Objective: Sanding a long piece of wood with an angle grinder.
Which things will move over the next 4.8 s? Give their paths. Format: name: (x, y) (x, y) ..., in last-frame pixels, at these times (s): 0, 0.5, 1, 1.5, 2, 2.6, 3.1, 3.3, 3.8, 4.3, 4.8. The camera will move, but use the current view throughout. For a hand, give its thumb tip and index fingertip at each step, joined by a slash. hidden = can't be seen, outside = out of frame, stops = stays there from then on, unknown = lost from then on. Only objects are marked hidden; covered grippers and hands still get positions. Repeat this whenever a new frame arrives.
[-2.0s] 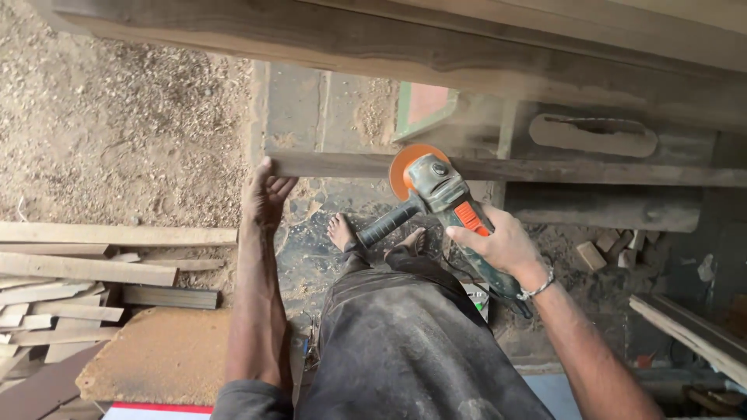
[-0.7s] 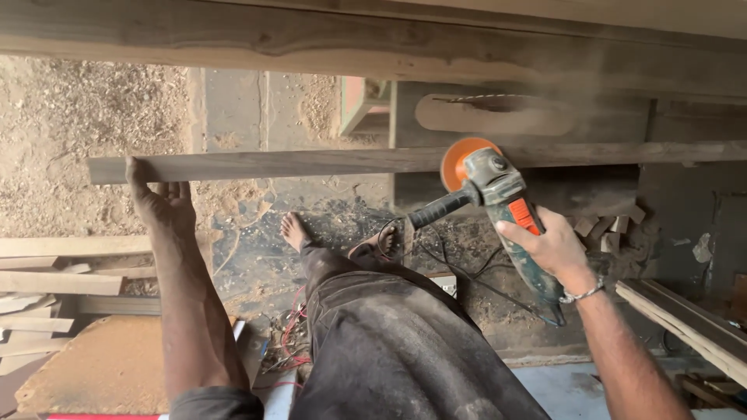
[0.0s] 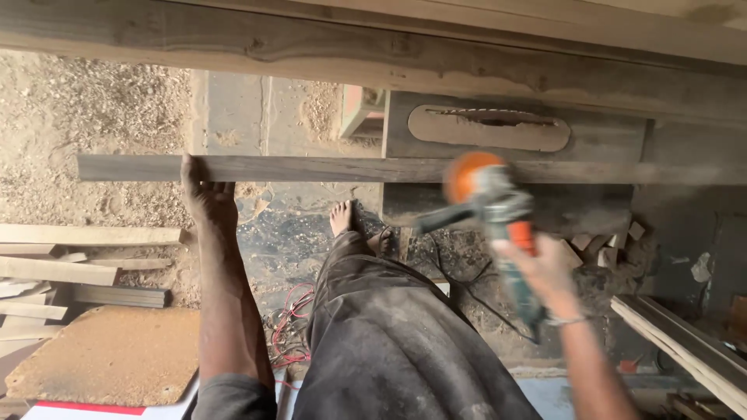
angle grinder with orange disc: (508, 228) (443, 224) (530, 227) (600, 241) (622, 246) (535, 221) (622, 222) (665, 227) outside (713, 259) (677, 247)
long wooden plank: (473, 170) (462, 167) (431, 171) (432, 169) (450, 179) (451, 168) (427, 170) (428, 176) (413, 194) (464, 187) (459, 175)
left hand: (184, 161)/(194, 158) (172, 165)/(186, 156) (136, 168)/(147, 159) (263, 160)/(270, 172) (297, 169)/(297, 155) (309, 153)/(309, 154) (280, 156)/(282, 146) (290, 162)/(280, 159) (322, 169)/(264, 183) (382, 156)/(329, 153) (365, 144)/(328, 134)
right hand: (499, 246)/(506, 251) (433, 249)/(449, 232) (518, 245)/(538, 240) (595, 257)/(598, 252) (614, 265)/(612, 263) (528, 240)/(536, 235) (617, 241)/(624, 242) (664, 248)/(666, 244) outside (717, 281)/(704, 274) (678, 270)/(672, 252)

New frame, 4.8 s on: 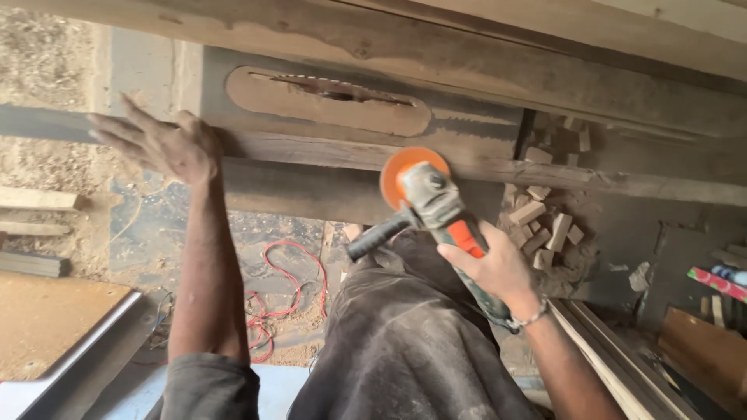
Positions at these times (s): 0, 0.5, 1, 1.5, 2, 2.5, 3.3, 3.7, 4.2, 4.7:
angle grinder with orange disc: (453, 228) (544, 225) (629, 223) (620, 221) (570, 220) (598, 213) (688, 210) (693, 215) (548, 215) (641, 213)
long wooden plank: (298, 149) (267, 147) (282, 155) (303, 155) (323, 151) (282, 148) (250, 156) (240, 153) (268, 138) (260, 143)
left hand: (170, 107)/(109, 90) (252, 105)/(192, 81) (412, 132)/(397, 148) (446, 151)/(428, 129) (417, 169)/(404, 140) (373, 163)/(359, 135) (312, 171)/(294, 151) (323, 169)/(303, 139) (396, 163)/(381, 131) (375, 163)/(362, 131)
right hand: (443, 250)/(457, 234) (533, 241)/(545, 237) (626, 236)/(619, 238) (614, 237)/(607, 234) (568, 241)/(568, 227) (592, 231)/(606, 231) (684, 224)/(680, 217) (688, 225)/(676, 221) (547, 236)/(549, 208) (636, 231)/(645, 229)

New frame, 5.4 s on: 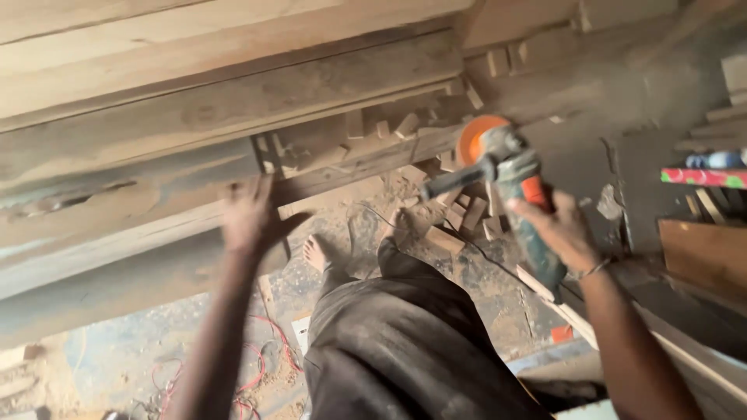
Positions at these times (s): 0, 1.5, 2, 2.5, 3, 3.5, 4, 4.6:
angle grinder with orange disc: (521, 189) (459, 227) (520, 212) (579, 196) (371, 241) (490, 223) (578, 192) (505, 193)
long wooden plank: (88, 251) (70, 263) (87, 258) (65, 264) (55, 264) (76, 253) (104, 246) (101, 256)
left hand: (310, 214)/(267, 166) (260, 236)/(230, 213) (251, 236)/(227, 218) (241, 239)/(214, 221) (250, 228)/(222, 211) (251, 229)/(227, 208) (250, 230)/(224, 214) (246, 233)/(217, 219)
right hand: (515, 203)/(517, 197) (456, 248)/(468, 238) (517, 235)/(522, 222) (575, 208)/(574, 204) (373, 265)/(386, 249) (485, 243)/(499, 233) (571, 205)/(577, 196) (506, 216)/(510, 209)

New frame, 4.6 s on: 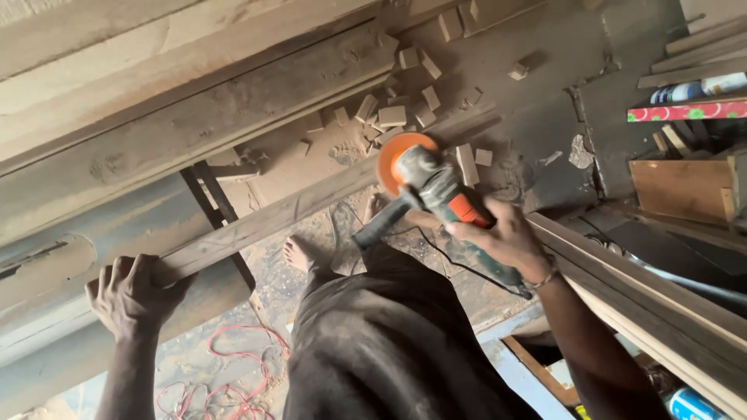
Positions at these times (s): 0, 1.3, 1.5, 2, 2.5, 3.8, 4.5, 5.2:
angle grinder with orange disc: (453, 203) (432, 280) (351, 288) (187, 316) (112, 348) (298, 291) (31, 371) (106, 385)
long wooden plank: (23, 333) (8, 331) stops
left hand: (193, 274)/(157, 265) (268, 277)/(261, 265) (283, 305)/(278, 310) (138, 345)/(137, 360) (54, 380)/(63, 382) (256, 283)/(261, 288) outside (51, 406)/(54, 386)
right hand: (455, 230)/(462, 218) (425, 305)/(429, 280) (364, 312)/(371, 287) (220, 340)/(214, 296) (139, 369)/(154, 311) (311, 321)/(318, 297) (70, 386)/(78, 331) (133, 414)/(157, 352)

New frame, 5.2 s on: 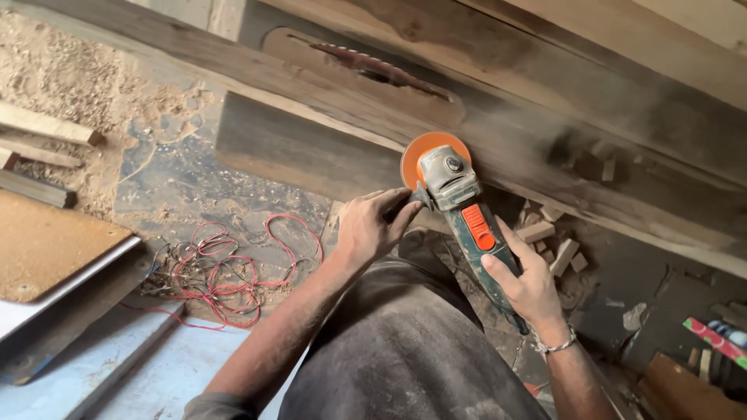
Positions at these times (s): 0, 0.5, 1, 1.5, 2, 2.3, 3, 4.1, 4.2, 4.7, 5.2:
angle grinder with orange disc: (467, 219) (514, 247) (544, 253) (539, 244) (511, 178) (611, 202) (601, 200) (707, 234) (699, 222) (568, 202) (667, 233)
long wooden plank: (338, 103) (338, 103) (338, 103) (338, 103) (338, 103) (366, 45) (364, 41) (366, 47) (362, 41) (362, 40) (376, 51)
left hand: (421, 207)/(409, 191) (474, 227)/(462, 212) (508, 225)/(498, 209) (513, 210)/(502, 205) (400, 108)/(397, 101) (448, 73)/(437, 73) (437, 72)/(418, 83) (431, 66)/(415, 74) (433, 65)/(417, 74) (434, 64)/(417, 75) (435, 66)/(417, 80)
right hand: (486, 257)/(496, 219) (526, 287)/(538, 253) (549, 291)/(559, 261) (520, 276)/(526, 260) (506, 219)/(525, 193) (591, 231)/(610, 214) (582, 234)/(591, 227) (675, 247)/(685, 242) (665, 241)/(671, 239) (559, 239)/(572, 225) (643, 257)/(658, 249)

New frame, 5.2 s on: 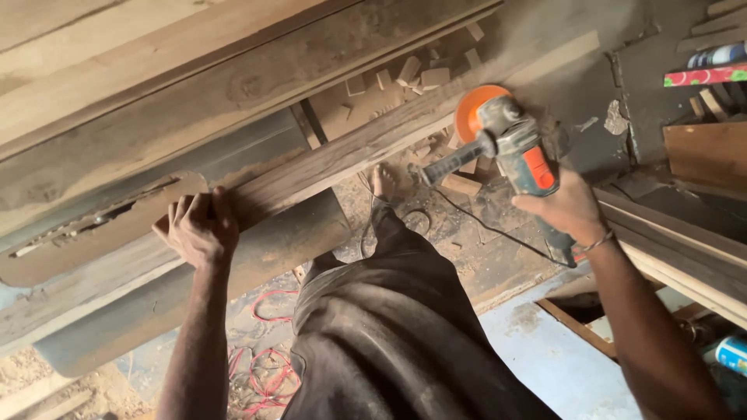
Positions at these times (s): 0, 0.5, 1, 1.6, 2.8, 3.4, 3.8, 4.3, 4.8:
angle grinder with orange disc: (523, 161) (594, 122) (432, 179) (580, 119) (602, 129) (607, 90) (534, 143) (598, 119) (571, 175)
long wooden plank: (111, 274) (107, 280) (111, 281) (119, 263) (128, 276) (127, 282) (127, 262) (122, 266) (118, 275)
left hand: (217, 188)/(217, 206) (215, 193)/(214, 212) (253, 176)/(256, 197) (254, 174)/(256, 188) (244, 192)/(248, 204) (245, 193)/(248, 206) (241, 193)/(245, 203) (242, 187)/(245, 198) (230, 202)/(217, 198)
right hand: (515, 199)/(529, 178) (574, 156)/(581, 146) (451, 218)/(457, 189) (569, 159)/(581, 142) (591, 164)/(595, 149) (597, 129)/(603, 109) (540, 178)/(541, 157) (583, 155)/(586, 141) (552, 196)/(558, 186)

